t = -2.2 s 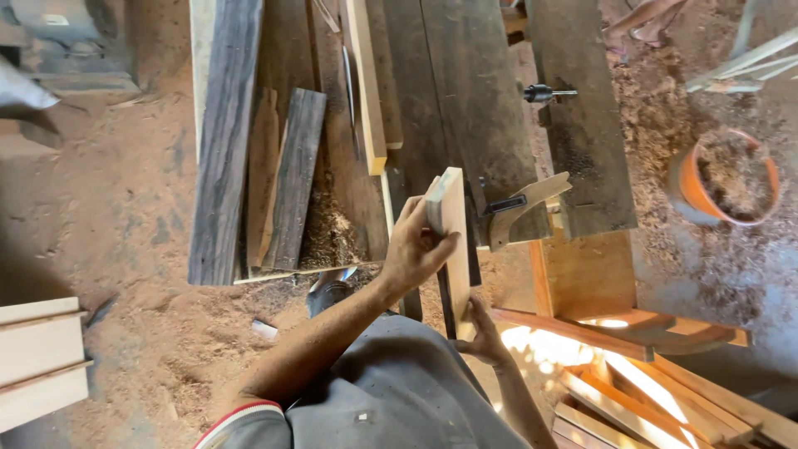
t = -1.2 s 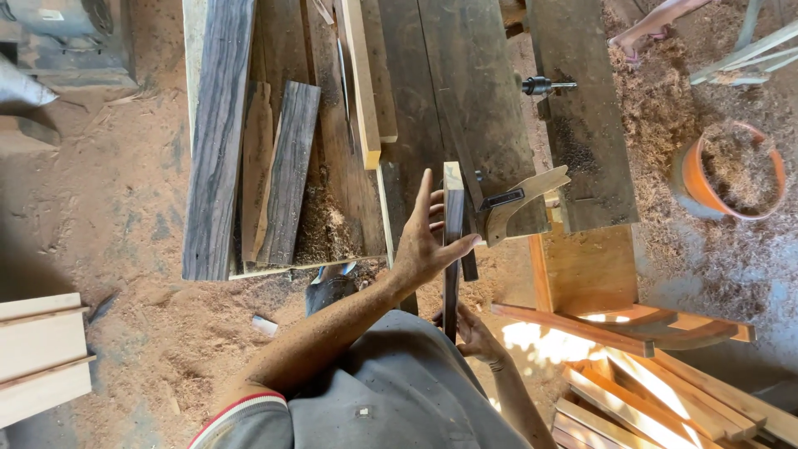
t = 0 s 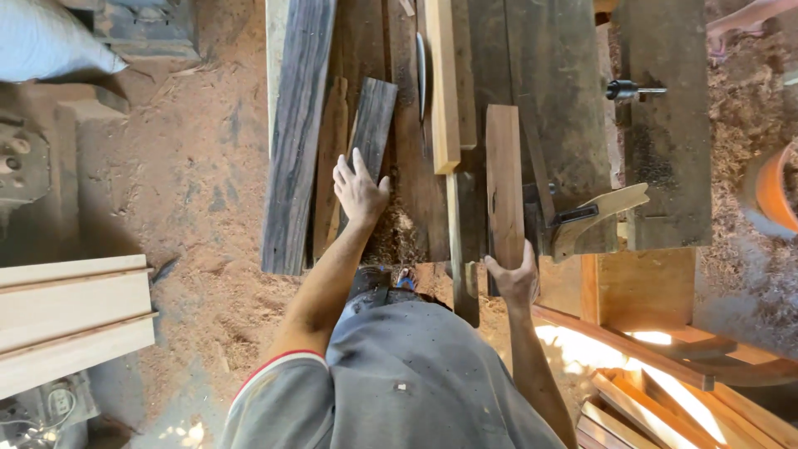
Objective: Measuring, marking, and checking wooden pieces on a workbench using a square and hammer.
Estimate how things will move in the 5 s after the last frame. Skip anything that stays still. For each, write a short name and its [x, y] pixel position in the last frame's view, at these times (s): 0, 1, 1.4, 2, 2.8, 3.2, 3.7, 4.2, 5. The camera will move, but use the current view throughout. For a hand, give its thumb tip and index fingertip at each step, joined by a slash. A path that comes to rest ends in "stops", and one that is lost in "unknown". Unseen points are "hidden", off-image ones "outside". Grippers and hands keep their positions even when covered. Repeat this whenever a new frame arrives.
short light-brown plank with a dark edge: [504, 193] [484, 195] stops
two-tone dark grey and pale plank: [367, 152] [392, 151] [400, 182] [365, 231] [367, 251] [370, 237] [371, 232] [373, 233] [416, 229]
metal try square with a black handle: [540, 175] [540, 175] [540, 175] [540, 175] [540, 175] [391, 258] [383, 260] [385, 265] [500, 199]
left hand: [387, 181]/[352, 151] [380, 145]/[410, 154] [376, 188]/[392, 191] [375, 255]/[396, 239] [330, 239]/[388, 233] [328, 231]/[386, 223] [327, 221]/[389, 220] [329, 220]/[389, 210] [414, 250]/[417, 241]
right hand: [488, 259]/[521, 239] [404, 258]/[423, 236] [415, 280]/[419, 267] [437, 265]/[436, 257] [531, 203]/[551, 171] [439, 258]/[404, 247] [438, 264]/[405, 255] [438, 273]/[410, 264] [448, 289]/[467, 259]

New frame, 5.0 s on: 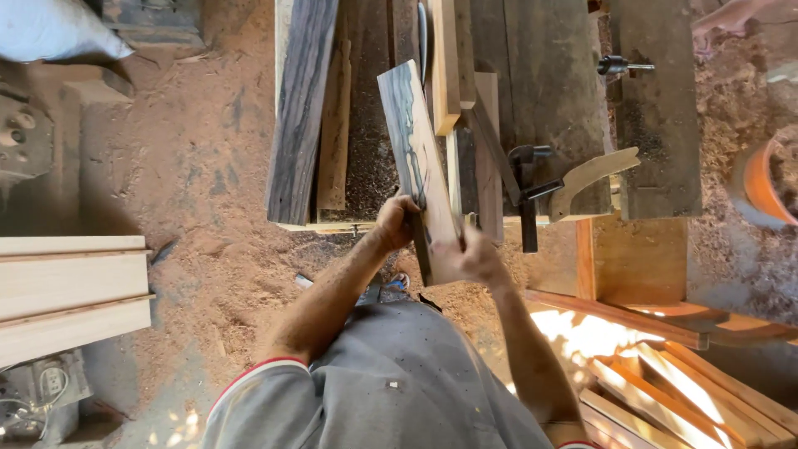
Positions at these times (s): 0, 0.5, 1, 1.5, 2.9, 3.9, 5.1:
two-tone dark grey and pale plank: [421, 168] [442, 171] [435, 173] [436, 171] [431, 145] [428, 86] [428, 51]
left hand: [416, 207]/[418, 199] [445, 169]/[435, 145] [438, 164]/[426, 139] [440, 160]/[429, 134] [436, 143]/[423, 117] [436, 195]/[430, 152] [426, 141]/[428, 98]
right hand: [449, 235]/[467, 211] [439, 247]/[452, 240] [439, 260]/[448, 226] [444, 267]/[441, 238] [439, 237]/[439, 217] [437, 179]/[436, 164] [549, 218]/[563, 205]

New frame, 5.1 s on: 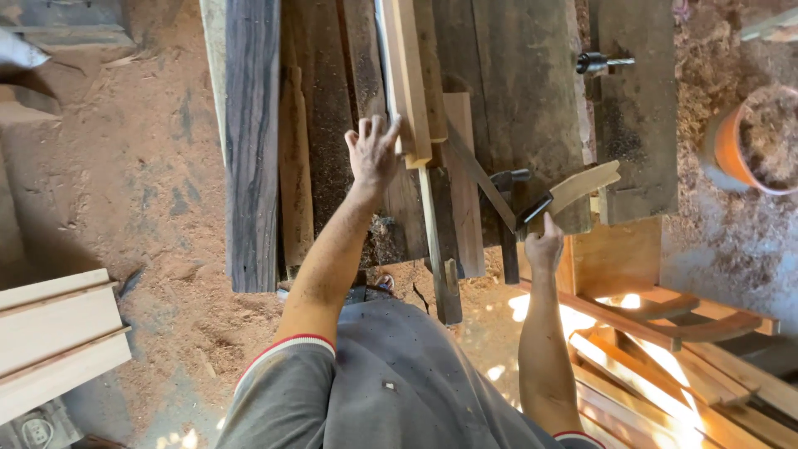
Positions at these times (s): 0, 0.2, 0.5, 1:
curved wooden push stick: [572, 188] [572, 188] [578, 190] [570, 226]
right hand: [536, 228]/[550, 212] [539, 230]/[556, 212] [525, 237]/[565, 208] [558, 281]/[575, 271]

